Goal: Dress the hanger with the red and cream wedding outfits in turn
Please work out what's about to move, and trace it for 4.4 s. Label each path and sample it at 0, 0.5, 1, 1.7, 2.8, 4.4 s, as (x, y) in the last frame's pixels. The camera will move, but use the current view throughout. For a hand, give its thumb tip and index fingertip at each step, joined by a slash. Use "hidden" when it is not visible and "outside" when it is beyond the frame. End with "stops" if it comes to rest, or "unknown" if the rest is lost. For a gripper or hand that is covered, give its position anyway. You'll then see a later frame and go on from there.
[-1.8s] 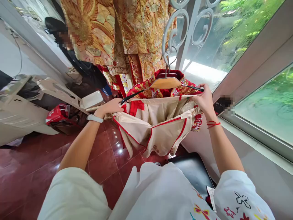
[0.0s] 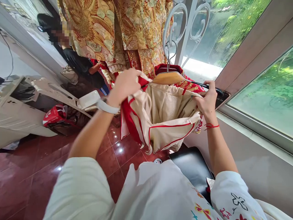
cream skirt with red trim: (161, 116) (167, 121) (175, 118) (172, 117) (172, 116) (161, 111)
right hand: (194, 98)/(199, 86) (205, 99)/(223, 81) unknown

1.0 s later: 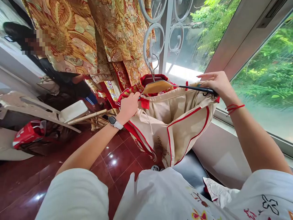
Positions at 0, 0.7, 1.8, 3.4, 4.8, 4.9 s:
cream skirt with red trim: (166, 124) (163, 124) (163, 123) (152, 120) (153, 118) (150, 119)
left hand: (137, 99)/(139, 96) (178, 97)/(190, 87) (176, 96)/(187, 88) (117, 96)/(117, 90) (119, 109)/(117, 111) (113, 101)/(110, 105)

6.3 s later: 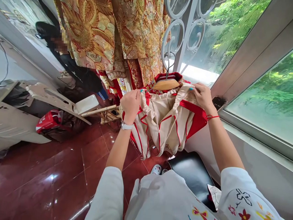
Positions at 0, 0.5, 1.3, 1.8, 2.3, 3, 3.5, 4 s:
left hand: (139, 90)/(140, 97) (136, 97)/(136, 94) (156, 136)/(156, 135) (158, 140)/(157, 142) (159, 143)/(156, 147) (155, 145)/(154, 151) unknown
right hand: (192, 88)/(187, 88) (192, 94)/(192, 84) (162, 136)/(164, 136) (163, 142)/(167, 141) (157, 145)/(158, 146) (155, 150)/(157, 151) (158, 149)/(159, 150) (158, 149)/(160, 150)

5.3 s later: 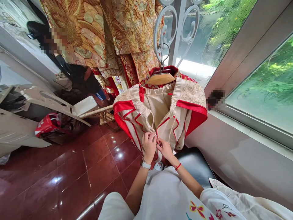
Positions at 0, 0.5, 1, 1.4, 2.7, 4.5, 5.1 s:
left hand: (154, 136)/(155, 134) (152, 139)/(154, 135) (155, 137)/(155, 131) (156, 135)/(155, 132) (152, 136)/(155, 132) (155, 138)/(156, 133) (159, 129)/(159, 126)

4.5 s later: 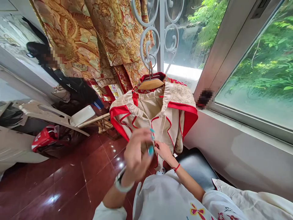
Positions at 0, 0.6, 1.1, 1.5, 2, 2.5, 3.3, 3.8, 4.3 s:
left hand: (147, 137)/(148, 132) (153, 130)/(153, 127) (151, 123)/(152, 122) (153, 126)/(155, 125) (154, 126)/(155, 125) (156, 126)/(154, 123) (160, 126)/(158, 122) (155, 127)/(156, 132) (154, 130)/(157, 131)
right hand: (157, 148)/(155, 149) (156, 148)/(154, 148) (155, 147)/(155, 147) (157, 128)/(157, 130) (156, 122)/(157, 126) (156, 123)/(159, 127) (157, 124)/(160, 127) (155, 125)/(157, 127) (155, 125)/(157, 127)

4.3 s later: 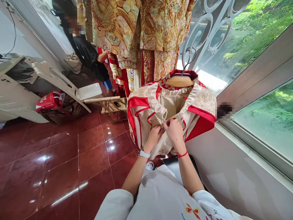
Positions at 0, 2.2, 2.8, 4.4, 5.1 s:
cream skirt with red trim: (169, 119) (167, 120) (167, 119) (162, 117) (161, 118)
left hand: (162, 129)/(165, 130) (134, 87)/(133, 93) (145, 97)/(142, 92) (129, 92)/(128, 92) (132, 85)/(129, 81)
right hand: (166, 124)/(166, 126) (197, 107)/(204, 90) (218, 97)/(215, 82) (208, 104)/(205, 92) (207, 106)/(205, 91)

